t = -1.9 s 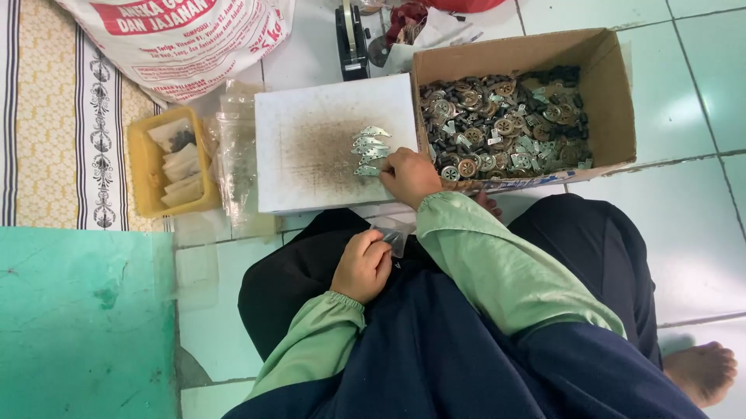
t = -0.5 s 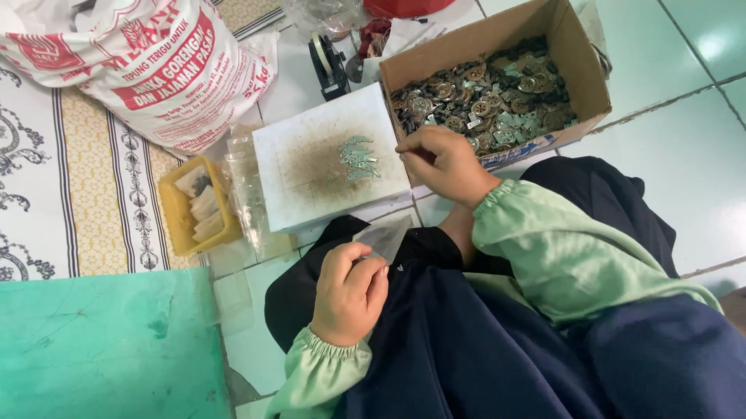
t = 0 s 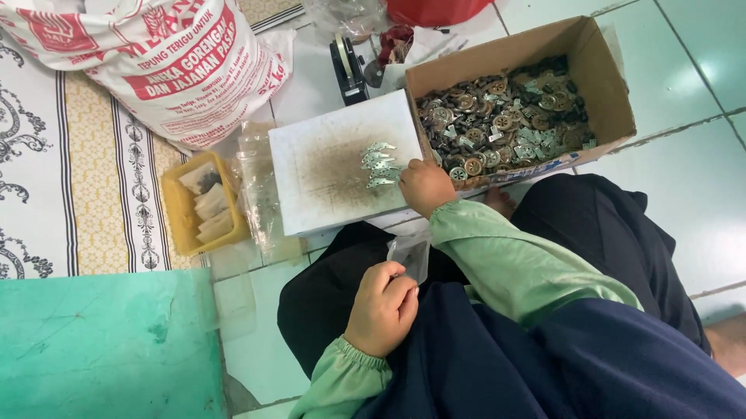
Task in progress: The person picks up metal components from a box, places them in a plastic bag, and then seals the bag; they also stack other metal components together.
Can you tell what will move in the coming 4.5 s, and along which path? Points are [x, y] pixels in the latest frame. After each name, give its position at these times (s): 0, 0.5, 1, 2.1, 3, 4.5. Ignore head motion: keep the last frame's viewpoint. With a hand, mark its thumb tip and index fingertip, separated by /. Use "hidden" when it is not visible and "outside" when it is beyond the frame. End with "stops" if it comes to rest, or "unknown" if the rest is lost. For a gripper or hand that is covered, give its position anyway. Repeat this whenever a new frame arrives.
small clear plastic bag: [409, 255] [411, 256] [419, 249] [397, 239] [422, 247] [421, 243]
flat curved metal piece: [381, 182] [378, 181] [399, 174] hidden hidden hidden
flat curved metal piece: hidden hidden [384, 180] [382, 181] [412, 182] hidden
left hand: [410, 285]/[410, 289] [411, 288]/[412, 289] [420, 278]/[421, 277] [398, 272]/[396, 273] [422, 273]/[423, 272] [420, 268]/[418, 273]
right hand: [402, 179]/[408, 189] [403, 184]/[407, 183] [422, 179]/[421, 186] [397, 184]/[395, 182] [429, 182]/[419, 178] [436, 200]/[418, 199]

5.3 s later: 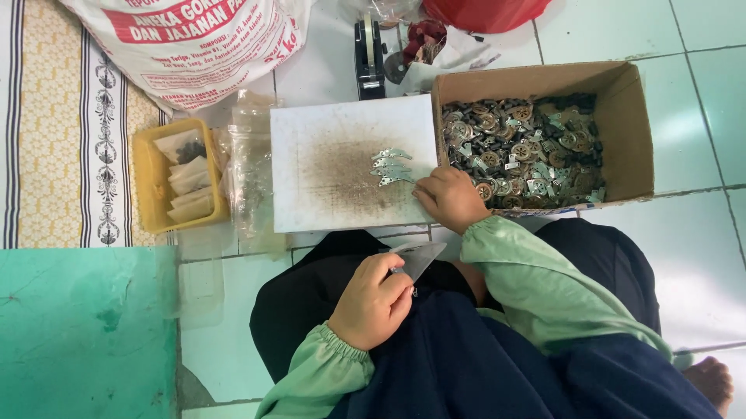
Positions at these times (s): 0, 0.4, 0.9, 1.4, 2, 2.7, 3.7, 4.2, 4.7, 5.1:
small clear plastic bag: [414, 258] [413, 265] [421, 276] [430, 292] [428, 286] [423, 276] [415, 273] [423, 269] [440, 290] [427, 286]
flat curved metal piece: [395, 179] [403, 180] [440, 280] hidden hidden hidden hidden hidden hidden hidden
flat curved metal piece: hidden hidden [398, 181] [398, 181] [398, 182] [485, 295] hidden hidden hidden hidden
flat curved metal piece: hidden hidden hidden hidden hidden [433, 199] [390, 192] [455, 277] hidden hidden
flat curved metal piece: hidden hidden hidden hidden hidden hidden [403, 175] [403, 175] [403, 175] [384, 168]
left hand: [407, 285]/[406, 287] [407, 293]/[406, 296] [426, 297]/[423, 300] [430, 320]/[425, 323] [422, 313]/[420, 316] [420, 299]/[417, 297] [408, 301]/[407, 299] [421, 289]/[420, 287] [428, 319]/[426, 316] [417, 310]/[414, 314]
right hand: [417, 193]/[418, 186] [416, 186]/[415, 190] [443, 271]/[440, 266] [407, 186]/[400, 179] [402, 176]/[399, 181] [446, 255]/[446, 255] [402, 196]/[402, 194] [478, 258]/[478, 261] [460, 209]/[459, 209] [404, 175]/[404, 174]

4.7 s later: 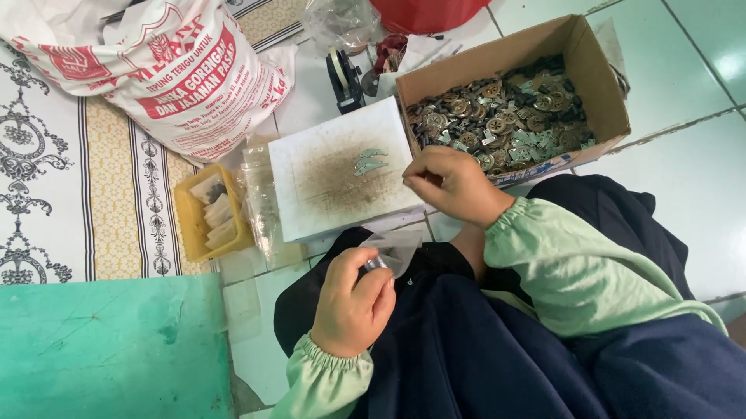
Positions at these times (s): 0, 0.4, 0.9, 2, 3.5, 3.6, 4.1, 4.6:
small clear plastic bag: [393, 250] [391, 253] [393, 253] [400, 258] [418, 259] [417, 258] [406, 257] [409, 258]
flat curved metal piece: [371, 155] [371, 155] [371, 155] [371, 155] [371, 155] [371, 155] [368, 162] [390, 189]
left hand: [385, 276]/[385, 275] [386, 275]/[384, 279] [387, 277]/[386, 282] [397, 282]/[395, 288] [413, 281]/[412, 284] [412, 283]/[410, 286] [399, 282]/[396, 287] [402, 282]/[402, 284]
right hand: [405, 179]/[405, 179] [387, 171]/[389, 171] [385, 175]/[388, 180] [394, 177]/[391, 172] [413, 200]/[410, 195] [401, 182]/[399, 177] [398, 162]/[392, 162] [408, 187]/[406, 187]

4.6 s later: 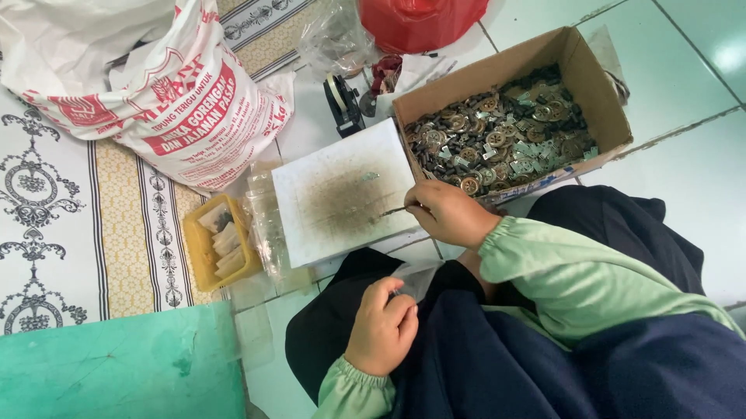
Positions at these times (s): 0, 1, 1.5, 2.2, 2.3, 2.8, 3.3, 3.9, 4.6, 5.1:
small clear plastic bag: [415, 279] [412, 280] [408, 281] [418, 283] [425, 282] [426, 309] [427, 308] [434, 313] [436, 283] [386, 233]
left hand: [410, 304]/[410, 307] [406, 304]/[403, 310] [402, 304]/[403, 307] [420, 303]/[420, 306] [420, 306]/[419, 307] [416, 323]/[418, 327] [421, 302]/[432, 305] [438, 300]/[444, 306] [413, 296]/[426, 293] [362, 222]/[368, 219]
right hand: [410, 208]/[408, 207] [379, 183]/[379, 176] [385, 184]/[382, 186] [431, 276]/[430, 264] [441, 292]/[438, 268] [445, 307]/[462, 302] [457, 305]/[460, 310] [435, 314]/[441, 310] [470, 317]/[440, 243] [399, 210]/[399, 205]

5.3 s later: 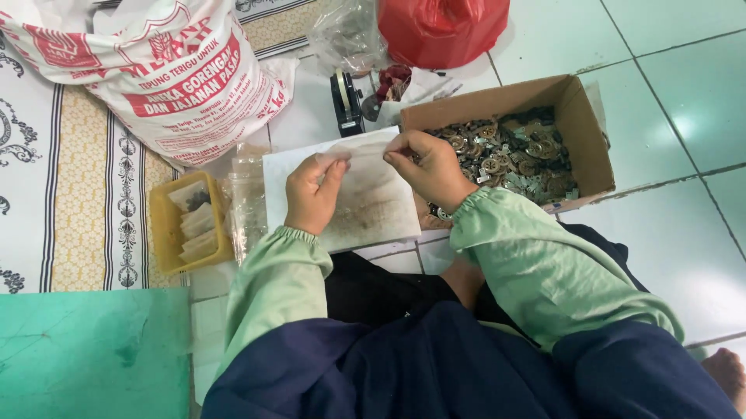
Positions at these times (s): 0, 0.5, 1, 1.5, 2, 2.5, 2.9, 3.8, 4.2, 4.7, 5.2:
small clear plastic bag: [365, 172] [381, 193] [381, 192] [378, 190] [378, 189] [376, 189] [375, 190] [381, 188] [380, 191] [377, 198] [379, 199]
left hand: [341, 158]/[347, 157] [369, 236]/[373, 233] [372, 201]/[377, 175] [377, 206]/[374, 177] [377, 207]/[373, 177] [376, 207]/[369, 177] [376, 206]/[372, 177] [378, 204]/[375, 177] [373, 205]/[371, 177] [362, 263]/[372, 240] [367, 260]/[371, 241]
right hand: [385, 154]/[386, 148] [417, 231]/[406, 224] [386, 199]/[381, 178] [382, 205]/[378, 178] [383, 206]/[377, 178] [381, 203]/[369, 178] [382, 208]/[374, 178] [402, 249]/[385, 211] [417, 246]/[390, 229] [411, 245]/[399, 231] [404, 244]/[404, 238]

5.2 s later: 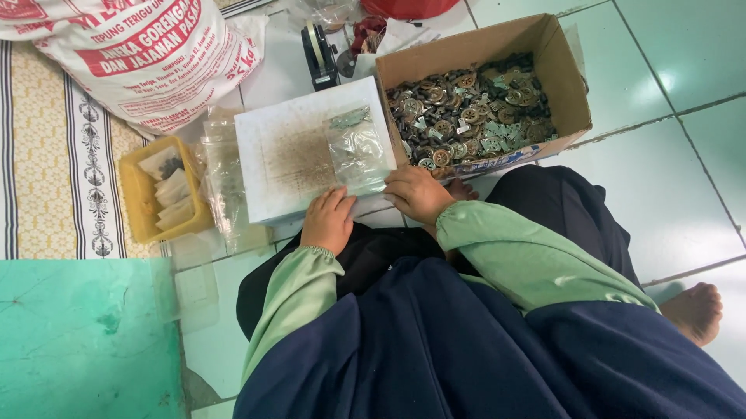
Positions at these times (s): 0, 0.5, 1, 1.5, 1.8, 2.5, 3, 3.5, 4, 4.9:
left hand: [350, 215]/[353, 196] [349, 187]/[343, 185] [348, 190]/[345, 181] [364, 197]/[361, 189] [362, 198]/[361, 187] [362, 199]/[361, 196] [345, 187]/[347, 181] [344, 189]/[343, 178] [362, 190]/[363, 188] [352, 187]/[347, 178]
right hand: [386, 196]/[385, 190] [387, 178]/[387, 164] [387, 177]/[391, 164] [386, 177]/[385, 169] [384, 190]/[382, 178] [389, 192]/[387, 185] [390, 175]/[387, 173] [390, 170]/[387, 161] [387, 168]/[386, 163] [383, 177]/[378, 164]

